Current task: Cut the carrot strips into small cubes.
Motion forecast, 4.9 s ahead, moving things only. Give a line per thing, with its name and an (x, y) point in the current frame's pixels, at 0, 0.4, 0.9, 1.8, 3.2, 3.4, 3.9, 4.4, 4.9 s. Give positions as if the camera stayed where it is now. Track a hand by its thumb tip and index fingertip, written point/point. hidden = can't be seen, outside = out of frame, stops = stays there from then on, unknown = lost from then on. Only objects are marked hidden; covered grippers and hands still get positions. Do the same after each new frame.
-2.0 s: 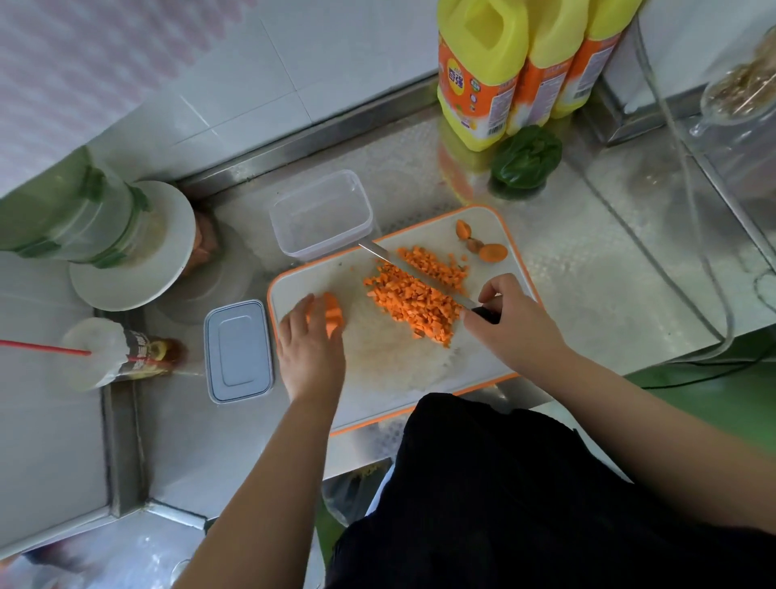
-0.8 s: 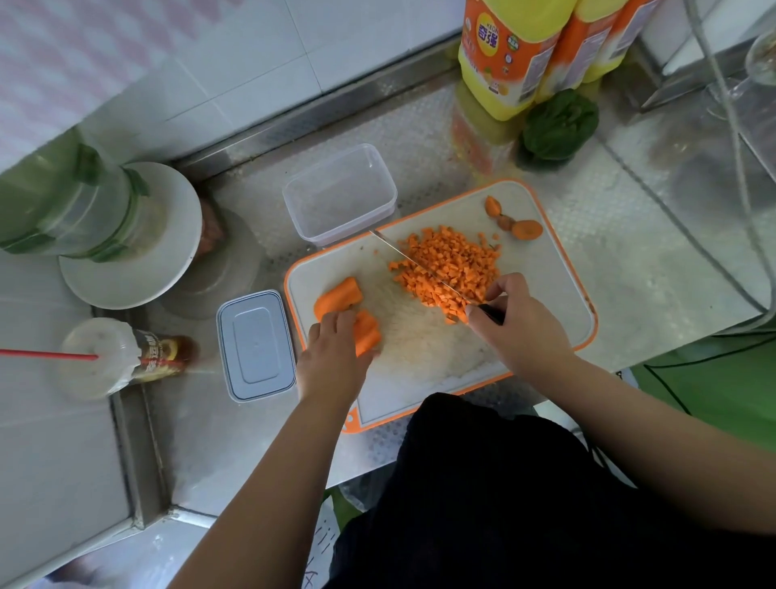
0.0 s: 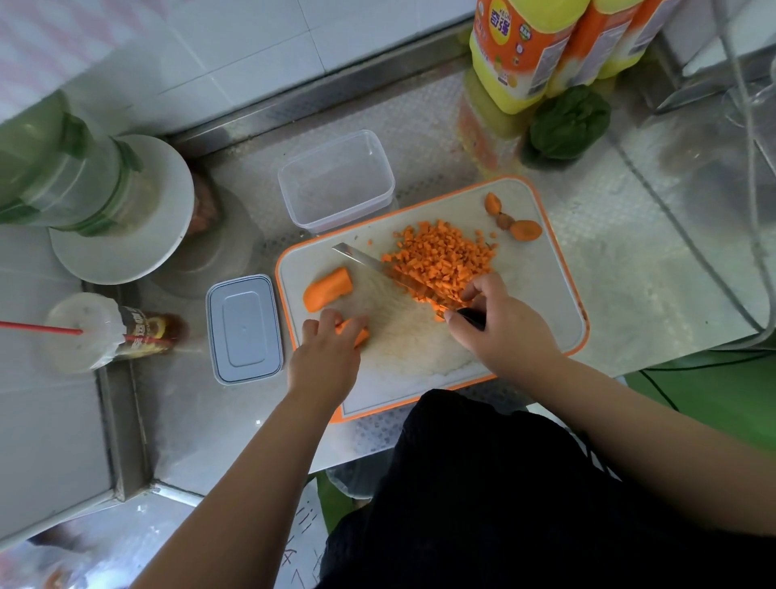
cleaver with black handle: (400, 278) (405, 294) (396, 322) (397, 319) (389, 332) (389, 330) (394, 343) (384, 336) (384, 341)
carrot piece (strips): (353, 333) (399, 346) (395, 352) (394, 351) (395, 345) stops
left hand: (346, 360)/(358, 330) (389, 373)/(400, 328) (391, 373)/(388, 340) (400, 351)/(398, 353) (384, 345)/(384, 343) (395, 347)/(390, 348) (397, 357)/(394, 357) (395, 356)/(395, 355) (392, 361)/(391, 361)
right hand: (447, 313)/(465, 298) (445, 320)/(460, 316) (442, 338)/(466, 349) (465, 345)/(459, 339) (450, 350)/(446, 350) (441, 345)/(455, 359) (464, 360)/(460, 367) (460, 354)/(449, 363) (431, 353)/(446, 360)

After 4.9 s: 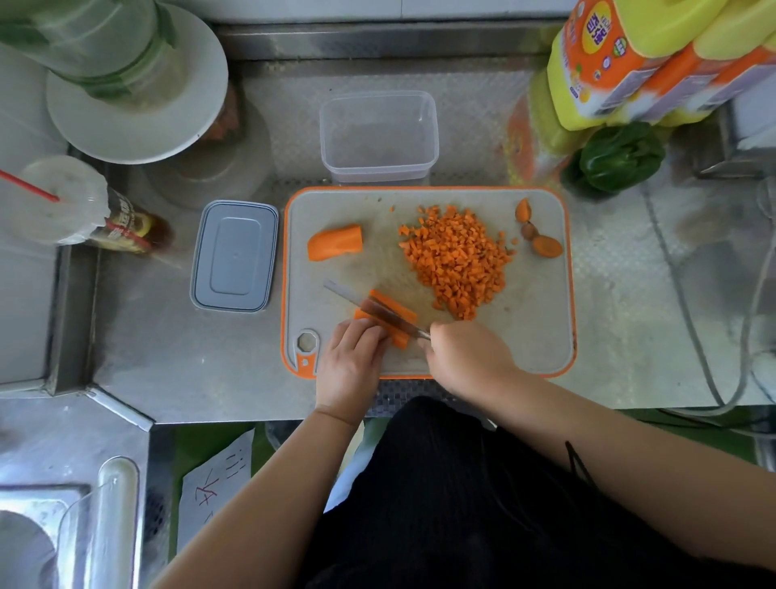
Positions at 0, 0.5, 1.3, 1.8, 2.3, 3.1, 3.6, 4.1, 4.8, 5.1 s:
cleaver with black handle: (381, 311) (378, 315) (377, 318) (373, 313) (372, 316) (371, 307) (371, 308) (374, 313) (388, 315) (394, 336)
carrot piece (strips): (387, 318) (387, 318) (388, 319) (388, 318) (387, 318) (388, 316) (387, 317) (392, 316) (397, 322) (404, 315)
left hand: (381, 333)/(379, 333) (381, 333)/(381, 331) (377, 336)/(379, 334) (374, 340)/(380, 331) (361, 339)/(373, 335) (363, 337)/(372, 330) (362, 339)/(371, 332) (364, 339)/(373, 334) (345, 333)/(354, 322) (376, 316)/(379, 317)
right hand: (424, 336)/(436, 347) (456, 349)/(443, 359) (439, 351)/(438, 361) (417, 345)/(425, 354) (413, 345)/(429, 355) (431, 352)/(424, 350) (416, 351)/(418, 353) (425, 352)/(426, 362) (427, 341)/(437, 330) (421, 354)/(428, 327)

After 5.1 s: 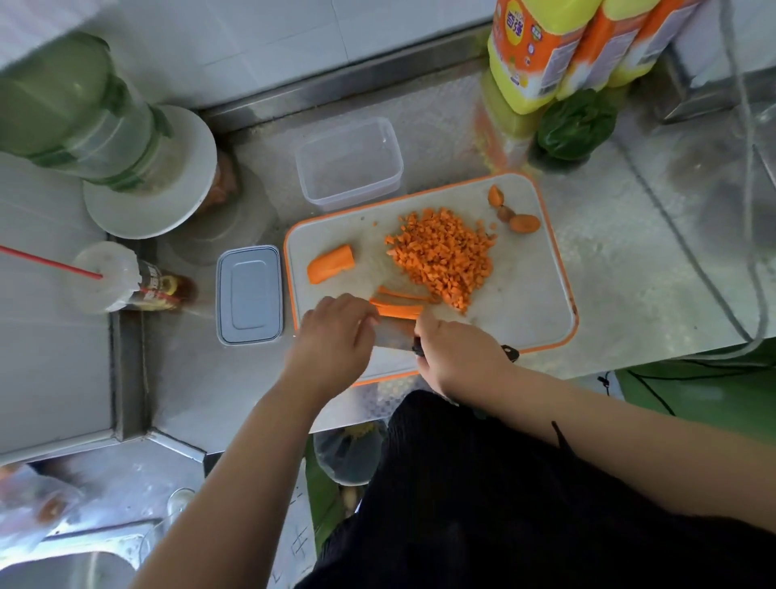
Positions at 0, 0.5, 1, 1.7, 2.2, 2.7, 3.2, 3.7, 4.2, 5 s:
cleaver with black handle: (390, 333) (428, 270) (426, 267) (395, 295) (399, 294) (392, 295) (392, 294) (391, 296) (392, 306) (387, 310)
carrot piece (strips): (395, 312) (397, 321) (396, 322) (381, 322) stops
left hand: (366, 316)/(374, 319) (398, 343)/(381, 287) (395, 333)/(383, 304) (390, 333)/(358, 311) (393, 329)/(362, 308) (388, 323)/(377, 318) (388, 320)/(380, 320) (389, 325)/(375, 319) (391, 325)/(381, 321) (388, 326)/(381, 329)
right hand: (418, 345)/(420, 319) (467, 309)/(477, 292) (471, 312)/(479, 295) (435, 319)/(451, 331) (442, 323)/(459, 336) (437, 320)/(450, 329) (443, 330)/(444, 332) (430, 321)/(453, 333) (441, 334)/(443, 337) (430, 332)/(443, 338)

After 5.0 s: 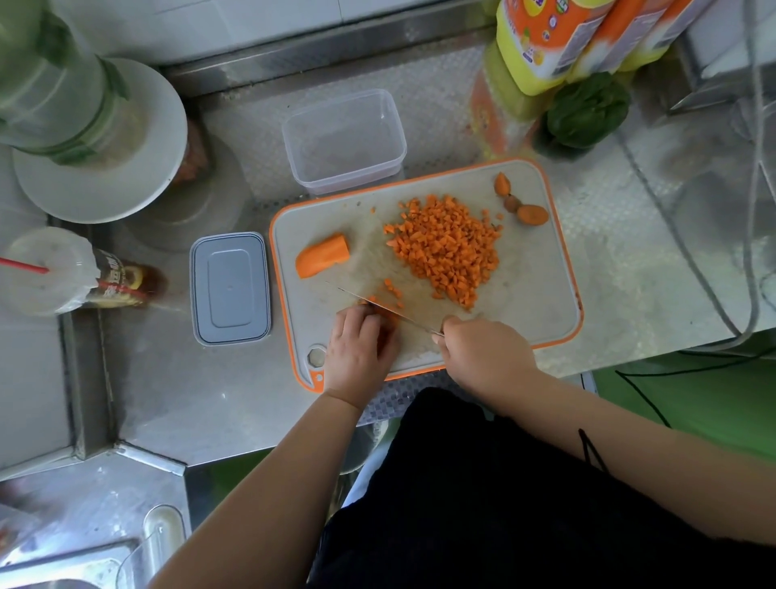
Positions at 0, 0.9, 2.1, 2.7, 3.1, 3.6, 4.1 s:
cleaver with black handle: (393, 308) (386, 314) (376, 309) (376, 296) (374, 316) (373, 299) (370, 313)
carrot piece (strips): (384, 319) (382, 324) (380, 324) (376, 329) (377, 331) (373, 333) (378, 338)
left hand: (391, 324)/(382, 327) (386, 330)/(374, 331) (382, 328)/(375, 329) (381, 333)/(373, 333) stops
right hand: (440, 332)/(455, 339) (429, 332)/(451, 341) (433, 337)/(438, 341) (422, 324)/(444, 339) (434, 344)/(439, 347) (412, 326)/(435, 341) (430, 347)/(429, 350)

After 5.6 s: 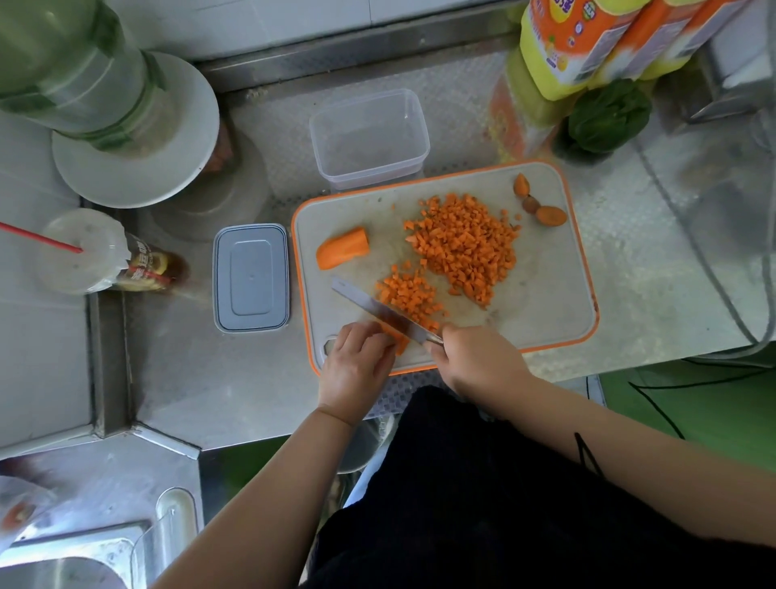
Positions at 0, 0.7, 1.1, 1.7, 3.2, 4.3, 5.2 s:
cleaver with black handle: (384, 311) (385, 300) (381, 314) (384, 302) (373, 321) (372, 316) (412, 276)
left hand: (391, 340)/(387, 341) (392, 340)/(388, 340) (387, 342)/(382, 339) (394, 346)/(384, 343) (388, 354)/(385, 351) (395, 353)/(392, 353) (390, 337)/(402, 313)
right hand: (428, 338)/(446, 349) (423, 330)/(442, 342) (436, 353)/(440, 356) (423, 334)/(443, 346) (414, 352)/(427, 361) (408, 346)/(426, 349) (441, 312)/(459, 333)

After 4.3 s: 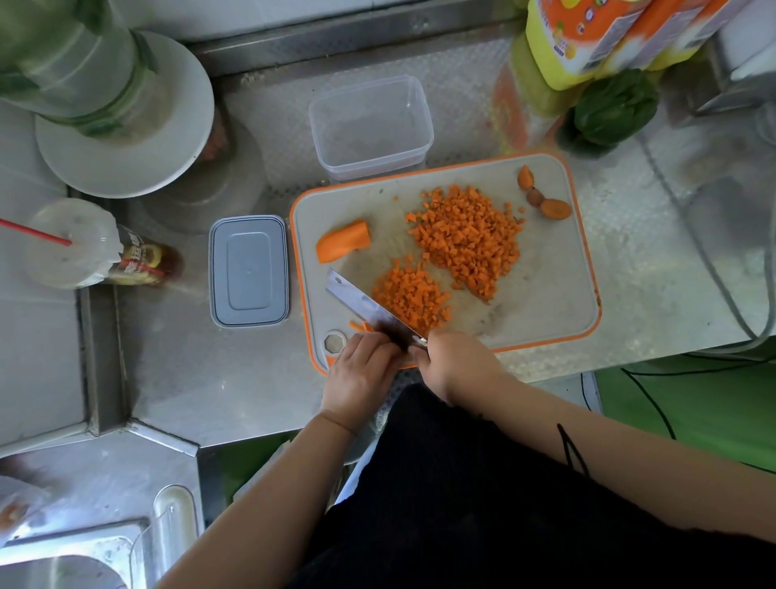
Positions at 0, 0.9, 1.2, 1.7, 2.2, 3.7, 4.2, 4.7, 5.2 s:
cleaver with black handle: (373, 311) (415, 270) (456, 247) (506, 225) (491, 248) (446, 275) (455, 275) (468, 241) (462, 253)
carrot piece with tapered end: (342, 240) (342, 240) (342, 240) (342, 240) (342, 240) (342, 240) (342, 240) (371, 275) (387, 298)
left hand: (397, 348)/(393, 348) (392, 333)/(404, 308) (404, 323)/(412, 283) (426, 317)/(443, 260) (446, 286)/(428, 299) (320, 327)/(318, 288) (345, 262)/(333, 219) (377, 286)/(370, 257) (467, 320)/(511, 256)
right hand: (411, 341)/(429, 344) (445, 308)/(463, 328) (470, 287)/(492, 324) (524, 286)/(546, 294) (527, 288)/(556, 303) (477, 298)/(497, 321) (490, 298)/(517, 317) (510, 274)/(529, 282) (511, 307)/(543, 279)

